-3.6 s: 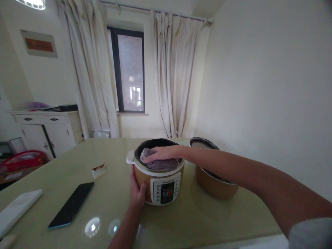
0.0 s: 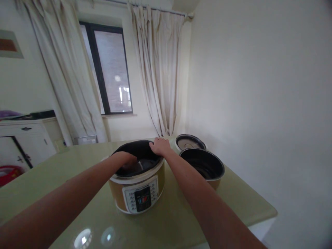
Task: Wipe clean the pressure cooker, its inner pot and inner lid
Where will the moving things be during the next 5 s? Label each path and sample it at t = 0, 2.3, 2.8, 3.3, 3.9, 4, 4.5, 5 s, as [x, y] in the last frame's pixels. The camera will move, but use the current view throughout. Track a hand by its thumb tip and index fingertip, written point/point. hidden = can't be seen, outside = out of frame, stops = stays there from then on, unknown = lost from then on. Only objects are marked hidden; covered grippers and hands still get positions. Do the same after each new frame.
gray-purple cleaning cloth: hidden [148, 153] [129, 161] [137, 168] [151, 160] [148, 159] [132, 157] [149, 159]

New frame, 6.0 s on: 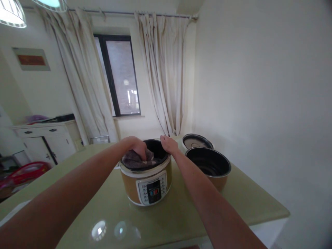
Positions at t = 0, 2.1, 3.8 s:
gray-purple cleaning cloth: [138, 158] hidden [132, 150]

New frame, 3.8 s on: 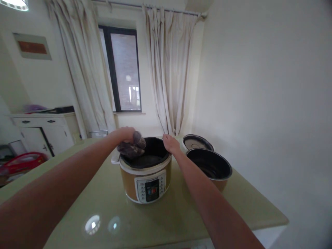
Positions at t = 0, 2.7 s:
gray-purple cleaning cloth: [133, 146] [153, 149]
left hand: [133, 144]/[135, 138] [155, 138]/[156, 137]
right hand: [165, 133]/[163, 139] [157, 138]/[165, 136]

